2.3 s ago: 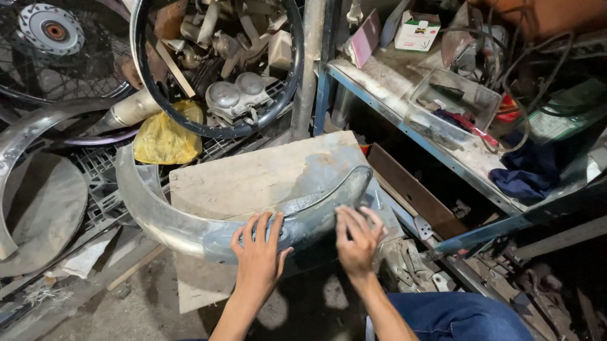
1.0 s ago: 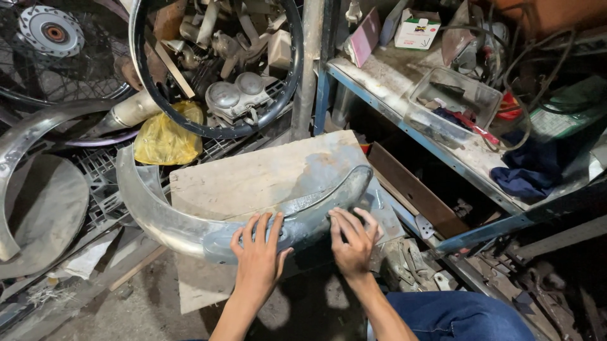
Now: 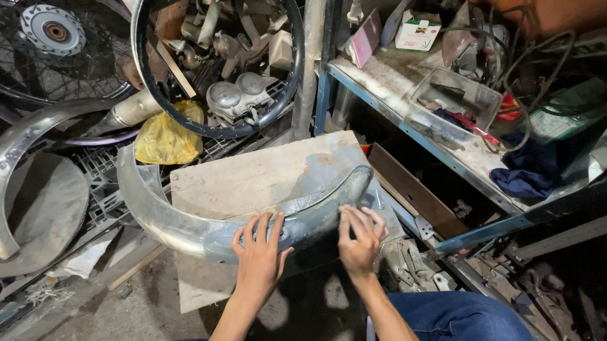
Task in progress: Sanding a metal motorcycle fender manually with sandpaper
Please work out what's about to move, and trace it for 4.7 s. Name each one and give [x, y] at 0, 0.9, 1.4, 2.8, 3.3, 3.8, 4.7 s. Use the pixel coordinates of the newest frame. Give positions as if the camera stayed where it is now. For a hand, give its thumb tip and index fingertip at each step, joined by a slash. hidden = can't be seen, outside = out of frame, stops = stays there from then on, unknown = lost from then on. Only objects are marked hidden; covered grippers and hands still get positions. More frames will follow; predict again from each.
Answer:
small dark piece of sandpaper: [345, 211] [339, 200] [354, 186] [346, 204] [349, 200] [350, 192] [349, 198]
right hand: [341, 215]/[340, 210] [330, 212]/[331, 200] [348, 200]/[350, 183] [337, 218]/[341, 203] [340, 212]/[344, 198] [341, 203]/[346, 191] [339, 210]/[344, 197]

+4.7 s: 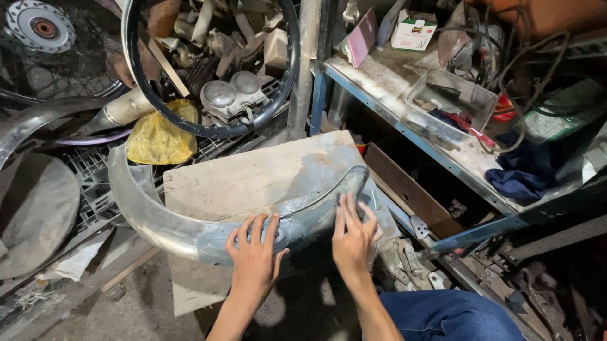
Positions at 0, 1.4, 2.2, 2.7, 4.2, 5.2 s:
right hand: [336, 211]/[341, 198] [336, 201]/[340, 186] [329, 220]/[333, 203] [328, 222]/[333, 205] [332, 212]/[333, 196] [331, 210]/[330, 197]

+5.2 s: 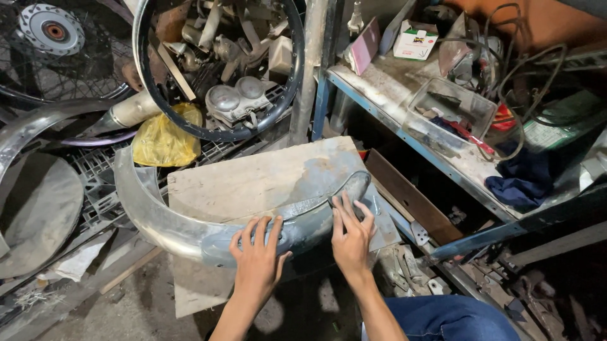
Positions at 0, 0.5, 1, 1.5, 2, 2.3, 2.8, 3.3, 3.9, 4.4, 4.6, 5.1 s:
small dark piece of sandpaper: [337, 201] [337, 199] [337, 199] [339, 198] [335, 203] [331, 214] [335, 205] [332, 200] [329, 204] [330, 199] [324, 221] [327, 215]
right hand: [333, 214]/[332, 201] [332, 211]/[333, 198] [334, 211]/[332, 198] [335, 212]/[336, 197] [327, 216]/[332, 201] [321, 229]/[327, 211] [325, 219]/[332, 201] [323, 214]/[330, 196] [320, 219]/[327, 200] [322, 214]/[328, 195] [314, 237]/[320, 217] [317, 230]/[324, 212]

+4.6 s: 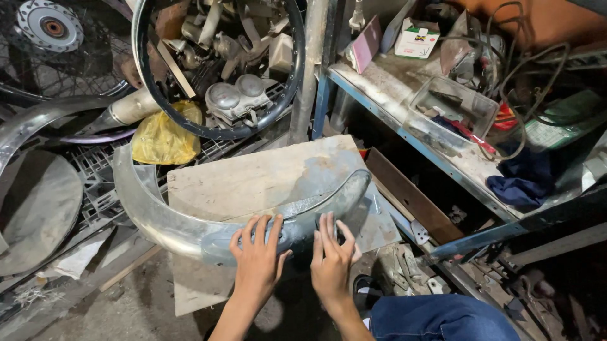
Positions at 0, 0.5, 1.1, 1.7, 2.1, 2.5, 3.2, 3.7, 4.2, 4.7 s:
small dark piece of sandpaper: [324, 221] [328, 214] [327, 217] [326, 222] [332, 197] [328, 208] [333, 196] [325, 211] [318, 222] [322, 221]
right hand: [314, 236]/[320, 216] [317, 229]/[325, 211] [317, 233]/[325, 212] [317, 237]/[322, 216] [322, 210]/[329, 193] [319, 221]/[326, 205] [325, 209]/[331, 191] [316, 226]/[320, 210] [310, 238]/[314, 219] [311, 236]/[317, 217]

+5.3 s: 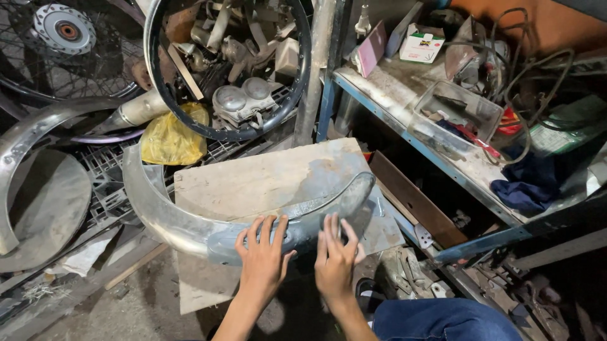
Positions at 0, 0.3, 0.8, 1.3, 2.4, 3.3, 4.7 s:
small dark piece of sandpaper: [329, 222] [340, 198] [339, 208] [335, 218] [337, 219] [357, 188] hidden
right hand: [318, 237]/[325, 217] [331, 209]/[338, 195] [330, 221]/[334, 205] [328, 232]/[333, 216] [330, 233]/[333, 217] [350, 199]/[350, 186] [446, 110]/[437, 98]

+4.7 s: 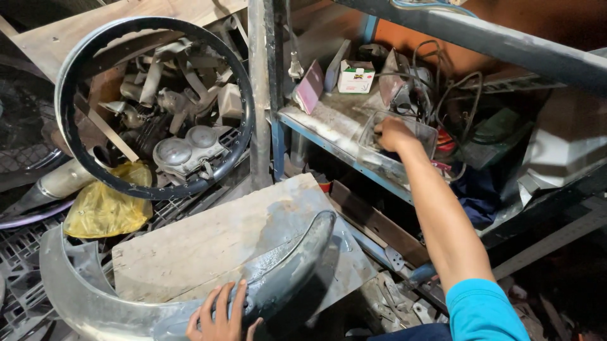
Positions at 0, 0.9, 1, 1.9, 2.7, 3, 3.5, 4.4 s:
curved metal motorcycle fender with grey primer: [171, 324] [168, 328] [167, 330] [166, 334] outside outside stops
small dark piece of sandpaper: hidden [378, 146] [370, 160] [335, 227] [307, 260] [308, 253] [294, 279] [307, 245]
left hand: [261, 320]/[245, 285] [251, 323]/[237, 286] [251, 322]/[236, 286] [250, 326]/[234, 288] [276, 313]/[241, 284] [277, 316]/[242, 286] [268, 326]/[240, 284] [271, 326]/[244, 285]
right hand: [386, 141]/[376, 131] [381, 145]/[378, 139] [371, 162]/[366, 158] [327, 235]/[328, 226] [317, 271]/[301, 256] [313, 263]/[303, 248] [295, 289]/[286, 277] [308, 252]/[301, 243]

